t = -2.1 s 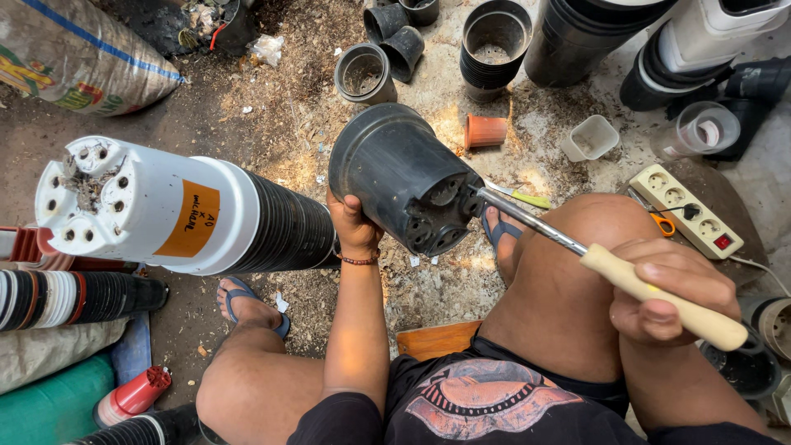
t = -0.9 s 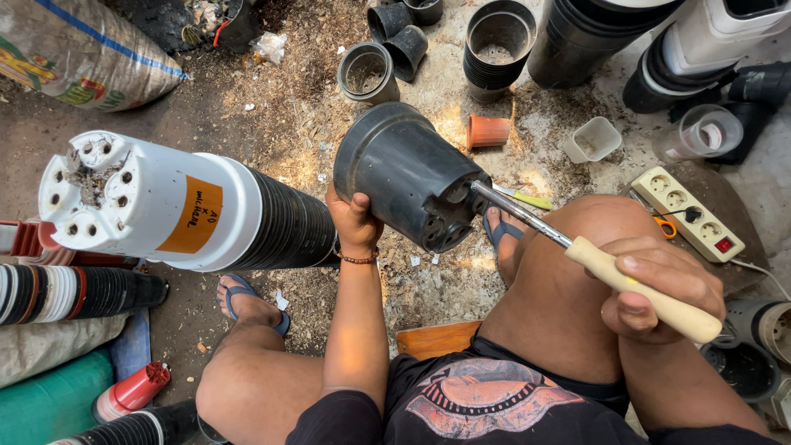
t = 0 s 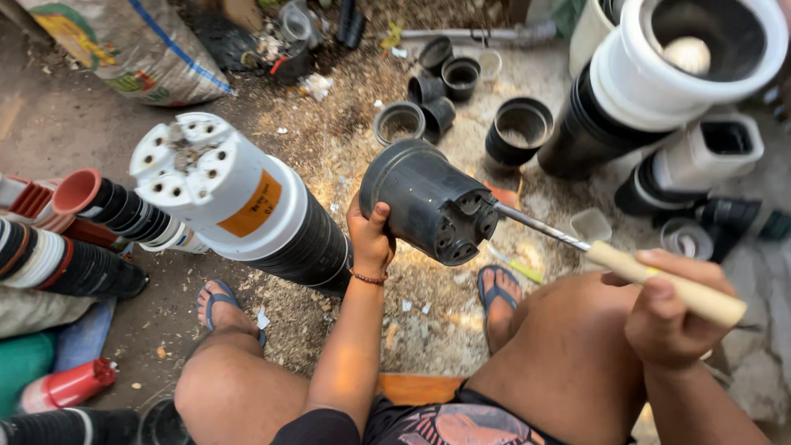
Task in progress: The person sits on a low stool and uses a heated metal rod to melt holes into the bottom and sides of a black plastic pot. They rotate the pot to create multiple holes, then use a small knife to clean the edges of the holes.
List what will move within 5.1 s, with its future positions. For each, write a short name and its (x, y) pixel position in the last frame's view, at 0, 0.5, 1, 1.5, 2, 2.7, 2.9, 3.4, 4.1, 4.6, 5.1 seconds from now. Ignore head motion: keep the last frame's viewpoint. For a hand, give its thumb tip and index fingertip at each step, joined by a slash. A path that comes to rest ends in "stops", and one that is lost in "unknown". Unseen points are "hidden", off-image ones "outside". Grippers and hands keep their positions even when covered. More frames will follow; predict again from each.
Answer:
soldering iron with cream handle: (612, 258) (587, 211) (581, 227) (579, 230) (576, 233) (575, 242) (565, 245) (562, 240) (563, 252) (552, 253) (554, 252)
left hand: (380, 205)/(383, 179) (372, 197)/(370, 175) (376, 204)/(369, 184) stops
right hand: (664, 279)/(653, 266) (656, 219)/(630, 211) (636, 249)/(626, 221) (628, 248)/(619, 224) (623, 247)/(615, 227) (623, 260)/(614, 235) (611, 264)/(603, 237) (600, 250)/(597, 231) (607, 261)/(602, 240) (588, 265)/(583, 244) (589, 259)/(589, 241)

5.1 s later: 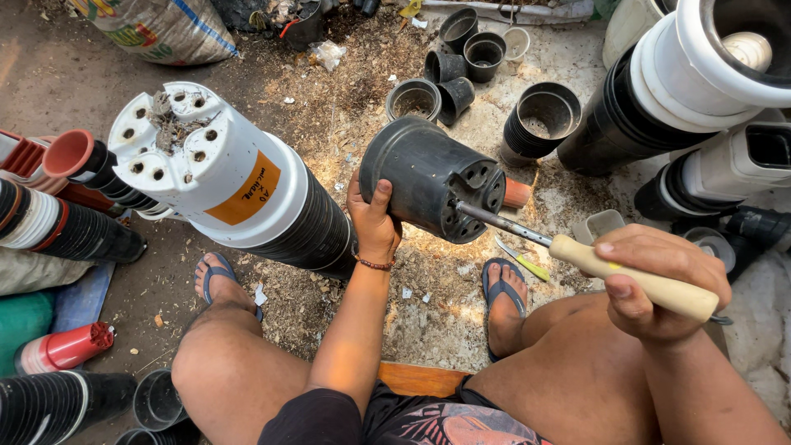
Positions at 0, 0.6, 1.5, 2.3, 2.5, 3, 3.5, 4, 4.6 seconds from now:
soldering iron with cream handle: (578, 255) (576, 258) (571, 267) (581, 269) (584, 269) (577, 267) (582, 275) (579, 281) (634, 266)
left hand: (383, 182)/(378, 165) (381, 182)/(376, 162) (381, 182)/(375, 165) (387, 182)/(380, 160) (393, 181)/(386, 160) (385, 181)/(382, 161) (371, 183)/(375, 164) stops
right hand: (619, 267)/(618, 245) (618, 275)/(612, 248) (601, 284)/(601, 255) (617, 284)/(616, 258) (608, 285)/(608, 260) (619, 287)/(623, 258) (630, 297)/(622, 263) (622, 306)/(618, 270) (715, 303)/(699, 259)

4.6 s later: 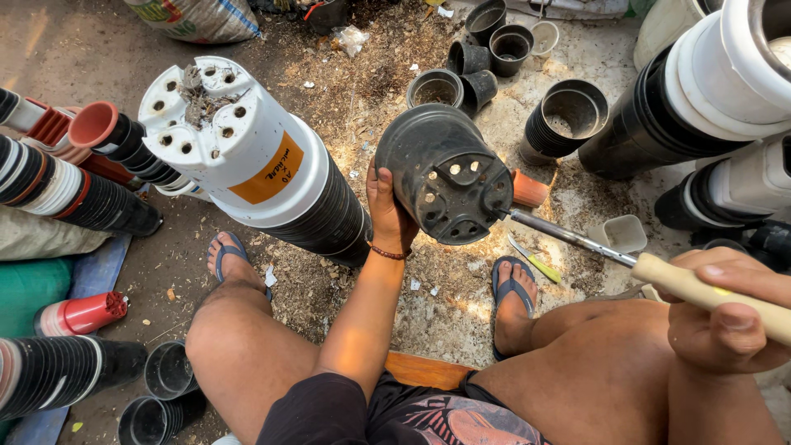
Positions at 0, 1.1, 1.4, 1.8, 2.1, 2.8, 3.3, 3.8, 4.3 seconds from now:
black plastic pot: (442, 173) (467, 157) (463, 155) (458, 156) (457, 157) (460, 157) (463, 157) (465, 159) (469, 167)
soldering iron with cream handle: (655, 272) (657, 260) (652, 266) (651, 254) (646, 253) (642, 252) (649, 253) (636, 250) (722, 209)
left hand: (382, 172)/(396, 149) (449, 209)/(424, 183) (460, 215)/(435, 194) (468, 218)/(446, 200) (467, 216)/(445, 201) (469, 213)/(447, 197) (469, 215)/(446, 199) (468, 215)/(443, 201) (420, 178)/(424, 169)
right hand: (739, 315)/(724, 269) (709, 285)/(710, 259) (690, 287)/(688, 260) (691, 271)/(688, 251) (684, 267)/(685, 248) (674, 268)/(676, 246) (687, 267)/(681, 248) (669, 266)/(672, 246) outside/(765, 234)

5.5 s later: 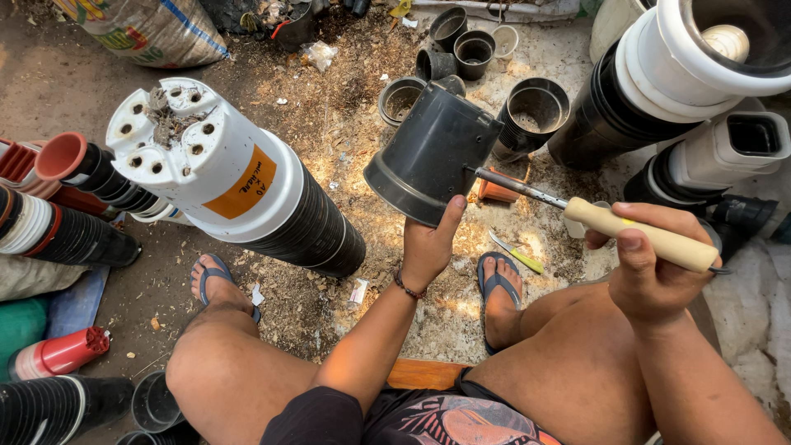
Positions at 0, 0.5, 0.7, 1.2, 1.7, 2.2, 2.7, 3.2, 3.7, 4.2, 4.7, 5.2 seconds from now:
black plastic pot: (433, 155) (423, 153) (423, 154) (422, 154) (424, 153) (432, 154) (426, 157) (437, 140) (435, 135) (432, 136) stops
soldering iron with cream handle: (591, 215) (587, 221) (585, 222) (579, 221) (572, 220) (579, 224) (608, 215) (571, 220) (571, 225) (574, 224) (570, 224) (567, 226)
left hand: (460, 201)/(460, 196) (462, 204)/(457, 192) (464, 205)/(460, 195) (464, 205)/(463, 203) (462, 203)/(464, 202) (463, 202)/(468, 212) (425, 185)/(421, 167) (449, 192)/(450, 172) (455, 197)/(455, 178) (459, 200)/(465, 209) (458, 202)/(464, 196) (459, 202)/(465, 196)
right hand: (629, 229)/(622, 216) (619, 241)/(619, 223) (612, 240)/(615, 221) (600, 238)/(605, 221) (590, 236)/(596, 223) (602, 239)/(606, 222) (652, 233)/(642, 219) (598, 234)/(597, 217) (593, 241)/(597, 220) (591, 242)/(596, 222) (589, 241)/(593, 225) (583, 244)/(590, 218)

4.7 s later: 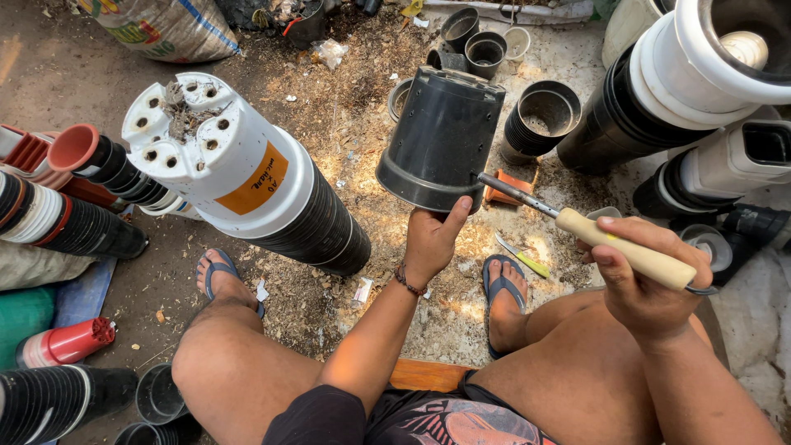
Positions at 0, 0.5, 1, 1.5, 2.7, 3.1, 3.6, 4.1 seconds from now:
black plastic pot: (441, 140) (441, 143) (448, 141) (443, 144) (431, 156) (446, 161) stops
soldering iron with cream handle: (581, 226) (578, 227) (582, 228) (622, 226) (650, 202) (616, 209) (597, 213) (585, 222)
left hand: (467, 203)/(473, 198) (468, 203)/(474, 197) (472, 205)/(477, 202) (444, 193)/(446, 174) (455, 200)/(448, 179) (428, 188)/(429, 166) unknown
right hand: (600, 243)/(604, 227) (594, 246)/(601, 221) (600, 244)/(606, 225) (669, 249)/(660, 229) (707, 223)/(688, 214) (654, 226)/(650, 213) (625, 234)/(628, 216) (609, 241)/(611, 220)

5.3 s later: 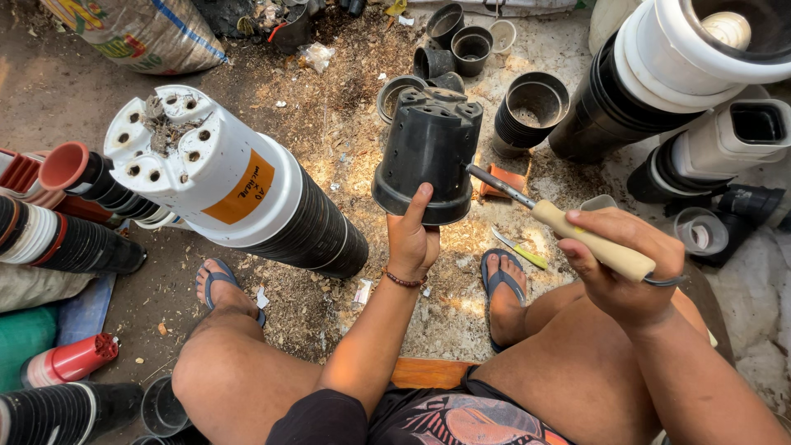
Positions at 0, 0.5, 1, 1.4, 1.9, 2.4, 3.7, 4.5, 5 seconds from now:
black plastic pot: (428, 156) (430, 153) (429, 156) (432, 158) (433, 156) (431, 159) (433, 160) (442, 165) (434, 174)
soldering iron with cream handle: (556, 219) (558, 218) (577, 218) (577, 211) (581, 212) (573, 212) (591, 212) (636, 153) (642, 153)
left hand: (427, 189)/(412, 159) (429, 189)/(411, 158) (421, 187)/(408, 160) (424, 192)/(411, 160) (426, 191)/(412, 159) (428, 194)/(413, 159) (419, 191)/(410, 161) (400, 180)/(422, 168) (407, 189)/(418, 175)
right hand: (559, 239)/(572, 211) (566, 235)/(578, 210) (594, 238)/(604, 211) (597, 236)/(606, 206) (600, 237)/(609, 207) (585, 234)/(597, 210) (622, 235)/(622, 211) (678, 185)/(672, 165) (690, 184)/(678, 165)

